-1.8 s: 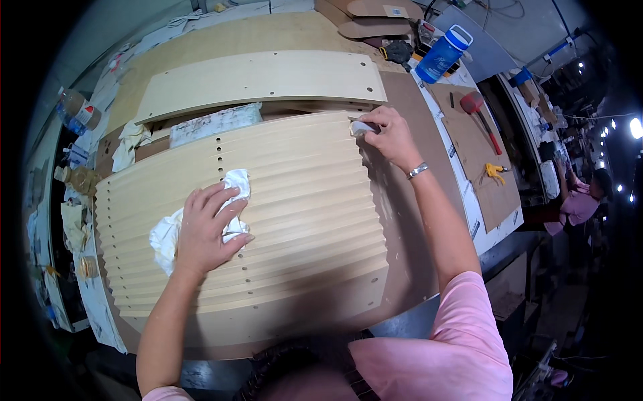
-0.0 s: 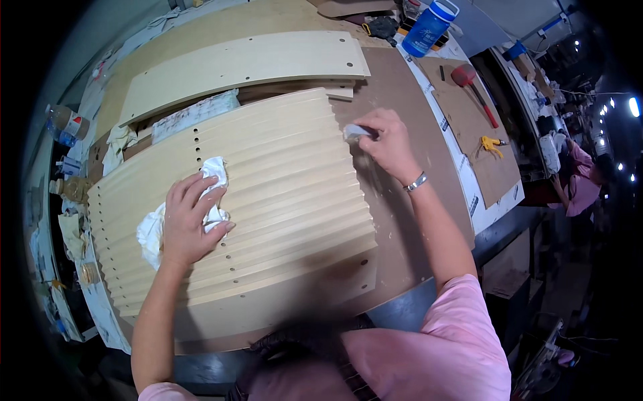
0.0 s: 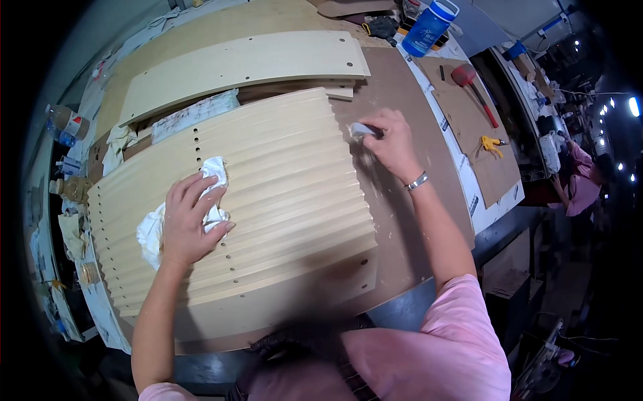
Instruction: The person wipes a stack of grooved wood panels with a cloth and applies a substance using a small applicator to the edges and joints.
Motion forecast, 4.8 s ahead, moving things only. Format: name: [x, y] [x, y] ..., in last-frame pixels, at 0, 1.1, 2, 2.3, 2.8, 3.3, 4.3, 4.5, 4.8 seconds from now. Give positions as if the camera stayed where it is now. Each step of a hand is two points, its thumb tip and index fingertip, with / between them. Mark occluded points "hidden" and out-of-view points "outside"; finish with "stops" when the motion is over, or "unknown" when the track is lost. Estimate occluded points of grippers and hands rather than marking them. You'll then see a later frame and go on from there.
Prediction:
white cloth rag: [189, 211] [188, 210] [187, 210] [187, 210] [187, 210] [186, 211] [314, 172] [282, 185] [309, 171]
small grey and tan applicator block: [362, 130] [360, 140] [354, 143] [359, 145] [318, 149] [308, 154] [423, 237] [394, 259] [385, 256]
left hand: [229, 225]/[221, 193] [227, 225]/[219, 192] [226, 225]/[218, 191] [225, 225]/[218, 192] [226, 225]/[217, 191] [220, 215]/[220, 190] [310, 196]/[335, 171] [294, 197]/[318, 174] [316, 167]/[336, 157]
right hand: [368, 138]/[360, 124] [369, 147]/[361, 131] [364, 150]/[360, 134] [369, 152]/[363, 136] [329, 157]/[321, 147] [321, 159]/[313, 152] [424, 242]/[421, 229] [399, 261]/[391, 247] [391, 259]/[385, 246]

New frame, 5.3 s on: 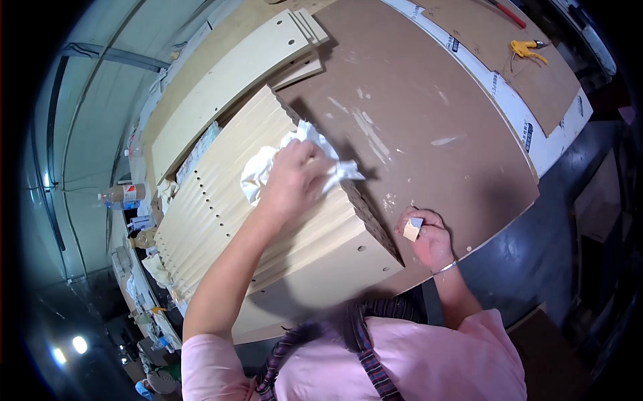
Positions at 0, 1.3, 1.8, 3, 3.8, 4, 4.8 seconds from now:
white cloth rag: [297, 163] [299, 136] [258, 204] [276, 165] [284, 92] [255, 114] [338, 71]
left hand: [323, 173]/[336, 160] [288, 130]/[289, 116] [253, 201]/[255, 188] [274, 165]/[268, 146] [272, 95]/[268, 85] [260, 109]/[257, 97] [315, 86]/[321, 58]
right hand: [423, 231]/[413, 217] [424, 227]/[412, 210] [425, 226]/[410, 208] [426, 227]/[416, 213] [429, 227]/[421, 215] [430, 227]/[421, 215] [434, 221]/[422, 217]

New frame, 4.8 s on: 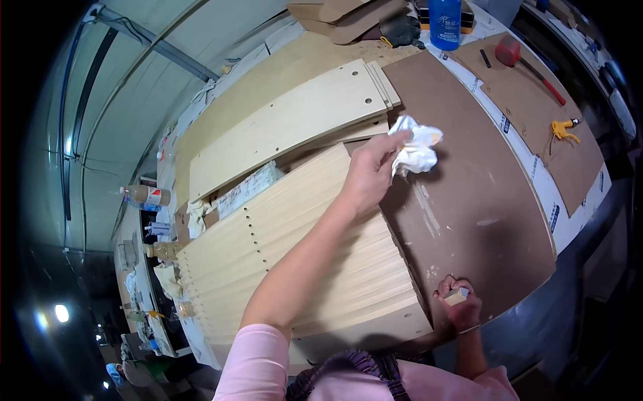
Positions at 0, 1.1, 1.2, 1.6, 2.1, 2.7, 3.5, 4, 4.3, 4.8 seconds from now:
white cloth rag: [414, 146] [318, 139] [317, 135] [324, 151] [323, 176] [240, 219] [266, 278] [261, 285] stops
small grey and tan applicator block: [457, 297] [455, 295] [456, 295] [457, 294] [460, 293] [460, 292] [473, 290] [293, 363] [213, 327] [212, 331]
left hand: [389, 157]/[400, 130] [311, 145]/[311, 135] [314, 143]/[314, 134] [310, 162]/[311, 154] [322, 195]/[323, 185] [244, 222]/[241, 216] [294, 278]/[280, 265] [293, 373]/[276, 363] [219, 334]/[211, 330] [215, 336]/[211, 336]
right hand: [465, 291]/[456, 287] [464, 295]/[454, 285] [465, 295]/[454, 285] [467, 294]/[455, 284] [466, 290]/[457, 283] [471, 293]/[461, 281] [477, 296]/[474, 275] [300, 367]/[297, 342] [280, 371]/[276, 352] [297, 370]/[294, 356]

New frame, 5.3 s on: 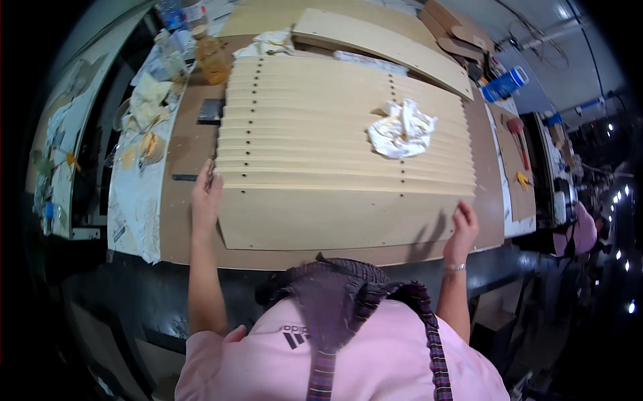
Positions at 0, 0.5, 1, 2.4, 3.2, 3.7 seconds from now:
left hand: [218, 174]/[212, 163] [212, 174]/[220, 169] [204, 112]/[210, 114] [206, 88]/[210, 94] [193, 109]/[198, 116] [199, 98]/[205, 107]
right hand: [459, 210]/[461, 201] [476, 185]/[461, 184] [481, 166]/[467, 164] [485, 133]/[464, 128] [453, 162]/[448, 160] [450, 136]/[451, 139]

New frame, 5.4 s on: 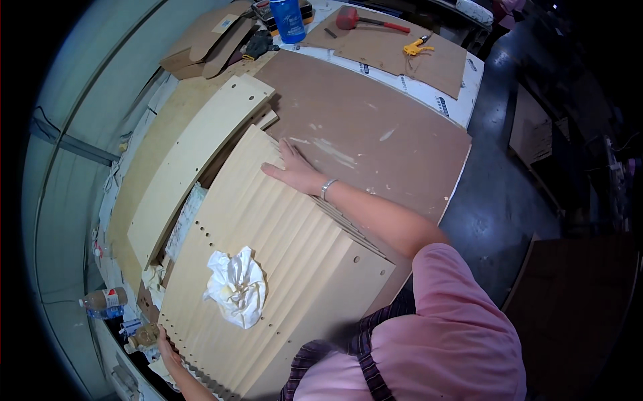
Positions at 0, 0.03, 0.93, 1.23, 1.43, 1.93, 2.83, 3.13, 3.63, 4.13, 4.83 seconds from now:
stack of light wood panels: [266, 276] [267, 275] [270, 272] [263, 273] [259, 273] [254, 276] [253, 293] [257, 322] [249, 321] stops
thin putty spatula: hidden hidden hidden hidden hidden hidden hidden [206, 400] [206, 400] [206, 400] [203, 387]
left hand: [160, 325]/[169, 327] [160, 323]/[169, 325] [179, 349]/[186, 357] [177, 348]/[184, 358] [174, 350]/[183, 359] [181, 362]/[191, 369] [223, 398]/[222, 393] [238, 395]/[240, 393] outside outside [204, 391]/[205, 391]

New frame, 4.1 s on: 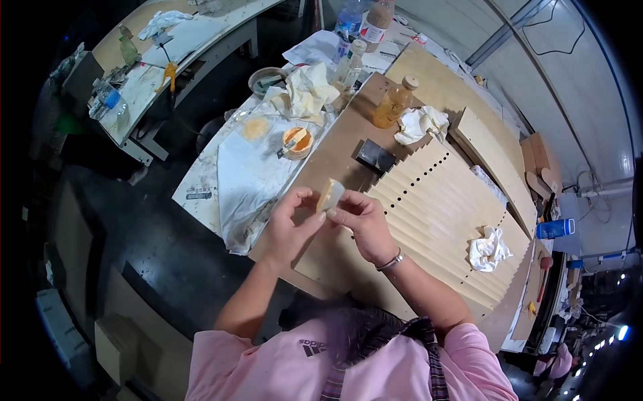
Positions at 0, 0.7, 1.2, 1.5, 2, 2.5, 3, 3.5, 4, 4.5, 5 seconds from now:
white cloth rag: [489, 250] [489, 250] [489, 250] [489, 250] [489, 250] [489, 250] [489, 250] [489, 250] [489, 250] [489, 250] [489, 232]
small grey and tan applicator block: [330, 196] [335, 152] [329, 144] [320, 143] [315, 142] [317, 140] [312, 142] [312, 145] [346, 149] [483, 288] [494, 326]
left hand: [320, 209]/[314, 194] [288, 141]/[286, 143] [279, 144]/[279, 147] [273, 157]/[274, 154] [280, 155]/[282, 152] [286, 158]/[288, 157] [286, 157]/[287, 159] [278, 152]/[279, 153] [272, 151]/[269, 149] [449, 217]/[455, 202] [482, 241]/[490, 228]
right hand: [335, 211]/[332, 203] [338, 160]/[334, 159] [335, 150]/[327, 153] [330, 148]/[320, 152] [327, 146]/[316, 148] [328, 145]/[317, 148] [326, 146]/[316, 150] [326, 149]/[316, 152] [356, 157]/[341, 151] [482, 294]/[477, 277] [490, 331]/[491, 320]

